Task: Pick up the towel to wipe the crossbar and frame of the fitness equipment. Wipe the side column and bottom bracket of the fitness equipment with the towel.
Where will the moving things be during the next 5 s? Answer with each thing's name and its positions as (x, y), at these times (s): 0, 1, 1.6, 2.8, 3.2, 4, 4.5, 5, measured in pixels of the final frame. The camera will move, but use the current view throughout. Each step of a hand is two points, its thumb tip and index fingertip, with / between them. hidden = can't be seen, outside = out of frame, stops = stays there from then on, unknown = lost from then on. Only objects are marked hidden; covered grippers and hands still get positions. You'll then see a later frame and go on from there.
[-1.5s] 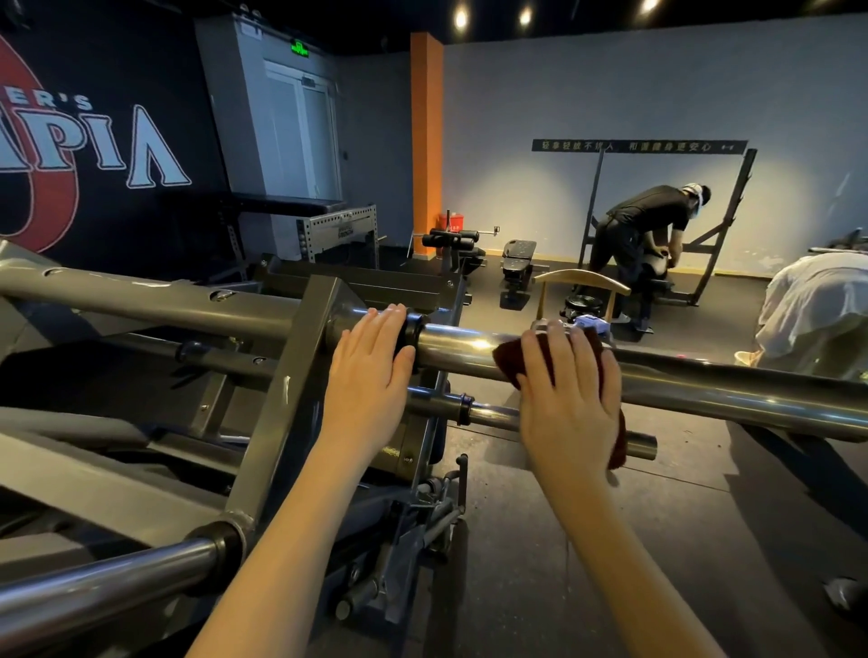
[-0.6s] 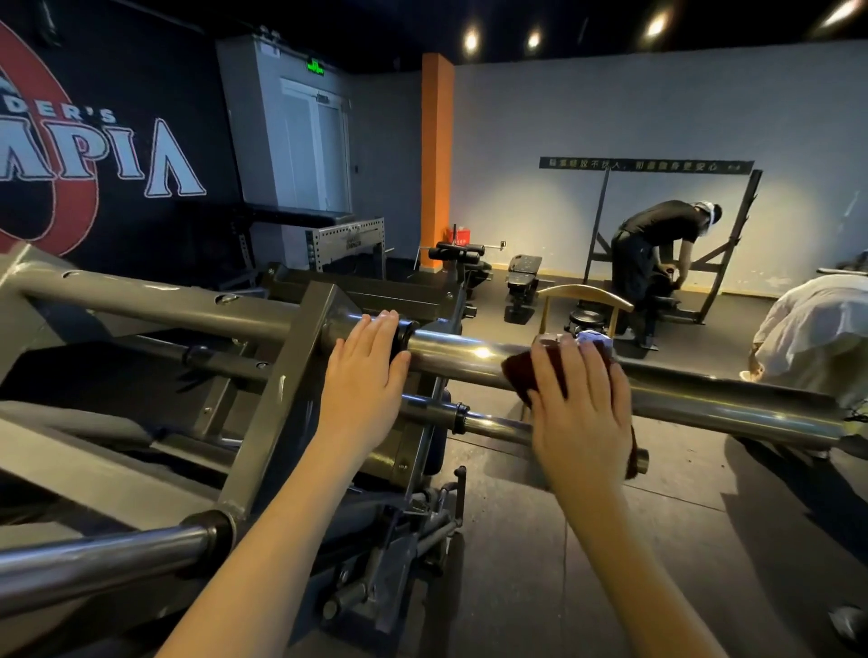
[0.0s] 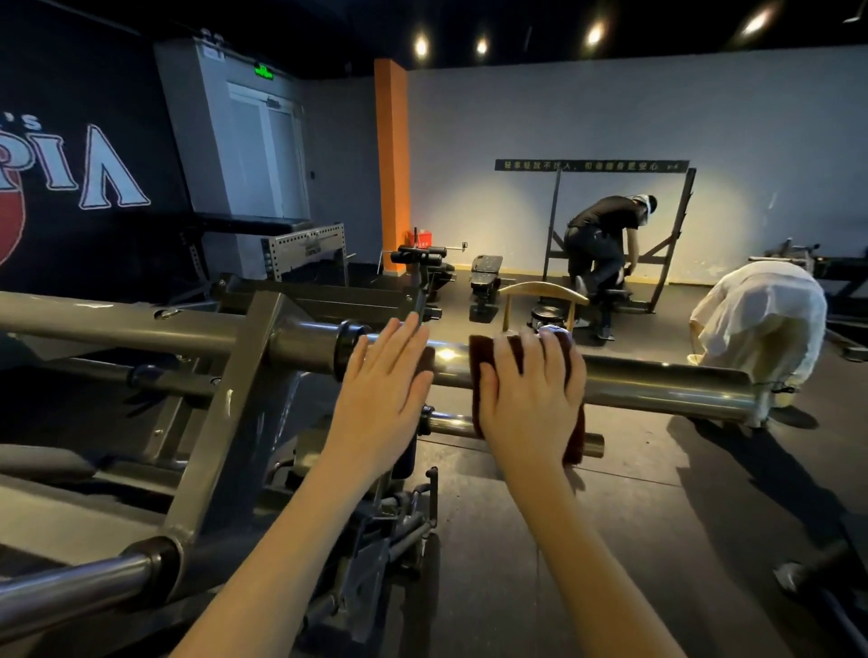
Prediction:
dark reddish-brown towel: (522, 391) (575, 403) (643, 398) (523, 394) (517, 390) (511, 385) (372, 471) (280, 434)
left hand: (426, 369)/(423, 319) (455, 372)/(458, 343) (454, 374)/(457, 343) (452, 372)/(458, 335) (448, 373)/(457, 332) (444, 387)/(446, 340) (360, 454)/(360, 441) (278, 446)/(276, 416)
right hand: (496, 363)/(509, 341) (572, 392)/(579, 355) (639, 384)/(662, 351) (536, 375)/(535, 337) (526, 372)/(522, 338) (532, 379)/(519, 344) (364, 438)/(363, 395) (289, 432)/(287, 416)

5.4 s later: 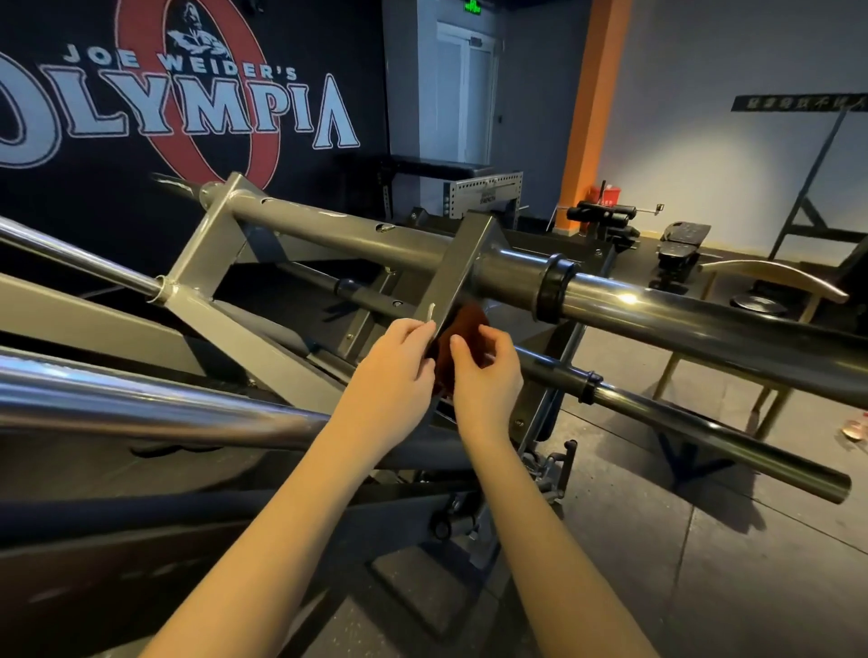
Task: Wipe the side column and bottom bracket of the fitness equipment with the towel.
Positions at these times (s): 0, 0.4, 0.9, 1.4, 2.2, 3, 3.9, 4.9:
dark reddish-brown towel: (461, 346) (454, 360) (460, 344) (450, 358) (466, 333) (445, 352) (441, 264) (445, 276)
left hand: (432, 353)/(436, 313) (417, 359)/(423, 322) (411, 358)/(420, 326) (421, 364)/(423, 328) (421, 353)/(422, 328) (414, 348)/(421, 327) (416, 340)/(403, 305) (415, 346)/(412, 317)
right hand: (458, 337)/(477, 323) (450, 355)/(475, 327) (459, 339)/(475, 320) (450, 360)/(465, 333) (469, 329)/(481, 309) (446, 354)/(458, 320) (439, 283)/(442, 257) (447, 267)/(442, 241)

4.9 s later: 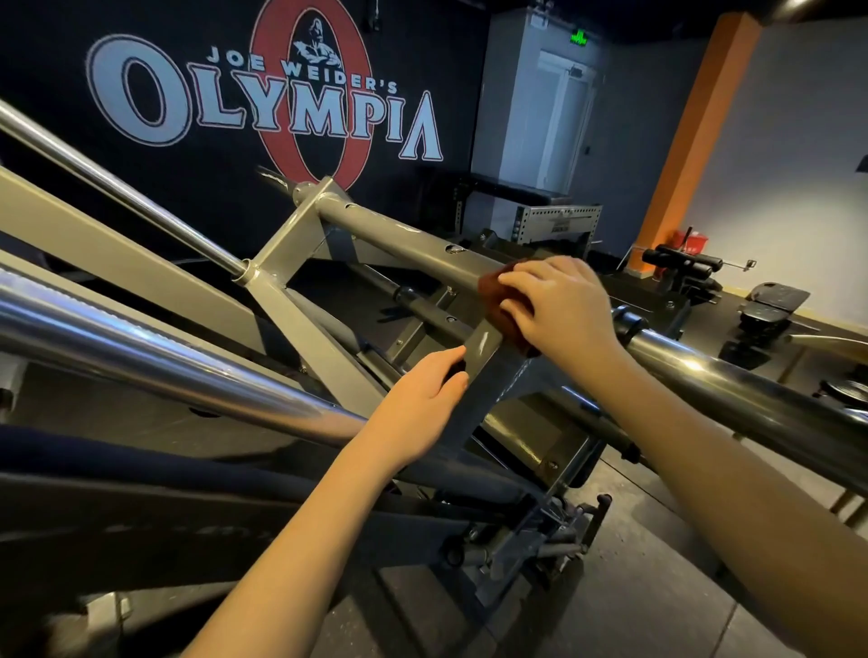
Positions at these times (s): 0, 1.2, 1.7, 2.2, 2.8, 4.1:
dark reddish-brown towel: (505, 307) (481, 325) (475, 342) (467, 365) (485, 338) (419, 402)
left hand: (463, 370)/(466, 341) (482, 331)/(472, 332) (482, 366)/(463, 326) (469, 372)/(451, 342) (499, 348)/(478, 305) (417, 421)/(422, 364)
right hand: (508, 299)/(508, 272) (537, 303)/(515, 274) (536, 301)/(511, 282) (538, 304)/(514, 285) (532, 303)/(510, 279) (518, 347)/(512, 310)

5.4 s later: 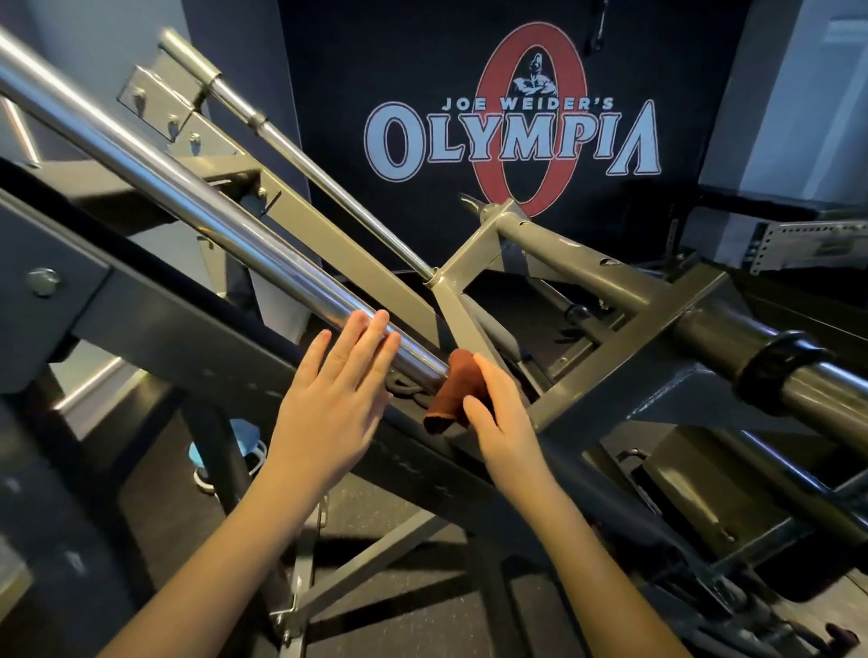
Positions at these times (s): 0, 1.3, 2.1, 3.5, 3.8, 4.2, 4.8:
dark reddish-brown towel: (457, 391) (463, 391) (335, 303) (270, 255) (321, 295) (242, 237) (236, 235)
left hand: (389, 389)/(390, 326) (294, 379)/(239, 317) (292, 384)/(236, 320) (291, 388)/(239, 325) (293, 384)/(238, 325) (292, 392)/(240, 327) (40, 217)/outside
right hand: (457, 396)/(472, 351) (446, 403)/(460, 355) (322, 298)/(327, 246) (266, 269)/(247, 200) (314, 317)/(297, 255) (241, 262)/(223, 190) (217, 240)/(222, 167)

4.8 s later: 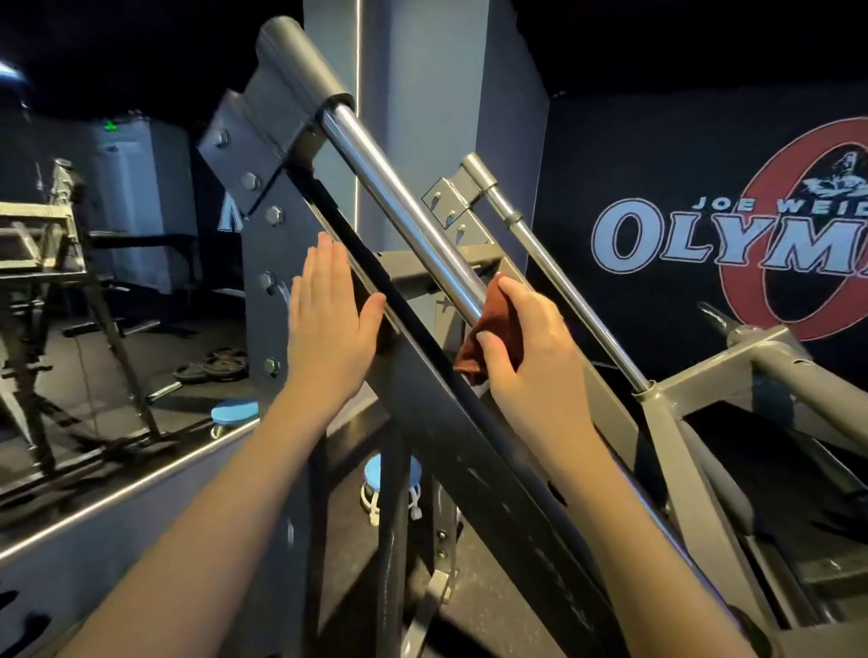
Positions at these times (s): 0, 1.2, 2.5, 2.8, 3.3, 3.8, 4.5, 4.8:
dark reddish-brown towel: (492, 330) (360, 172) (387, 205) (383, 192) (429, 253) (463, 286) (414, 354) (456, 427)
left hand: (375, 291)/(335, 234) (378, 298)/(335, 236) (376, 299)/(340, 238) (377, 301)/(338, 240) (382, 296)/(341, 240) (379, 296)/(338, 237) (384, 301)/(341, 242) (386, 309)/(341, 242)
right hand: (477, 331)/(500, 275) (360, 161)/(363, 104) (374, 196)/(394, 148) (372, 195)/(388, 144) (416, 260)/(439, 203) (441, 314)/(464, 254) (386, 379)/(406, 331) (433, 452)/(431, 403)

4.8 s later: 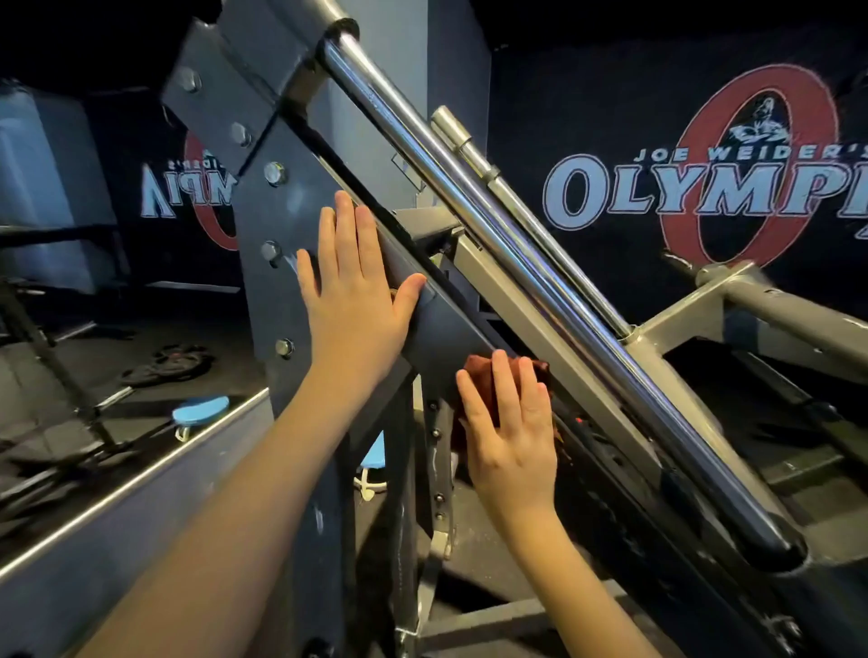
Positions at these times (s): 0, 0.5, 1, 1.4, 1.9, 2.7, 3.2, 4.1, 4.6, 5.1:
dark reddish-brown towel: (496, 387) (503, 396) (537, 432) (510, 416) (505, 440) (515, 428) (516, 424) (541, 481) (597, 510) (573, 501)
left hand: (413, 270)/(356, 200) (414, 271)/(355, 198) (413, 271)/(356, 203) (420, 286)/(364, 209) (418, 292)/(368, 214) (474, 399)/(468, 336) (462, 394)/(468, 335) (468, 393)/(470, 335) (475, 400)/(471, 335) (476, 400)/(471, 334)
right hand: (471, 416)/(472, 365) (478, 425)/(476, 376) (518, 448)/(523, 412) (498, 435)/(509, 400) (497, 452)/(510, 417) (509, 439)/(519, 416) (513, 435)/(512, 416) (532, 492)/(538, 474) (595, 508)/(614, 503) (579, 489)/(597, 496)

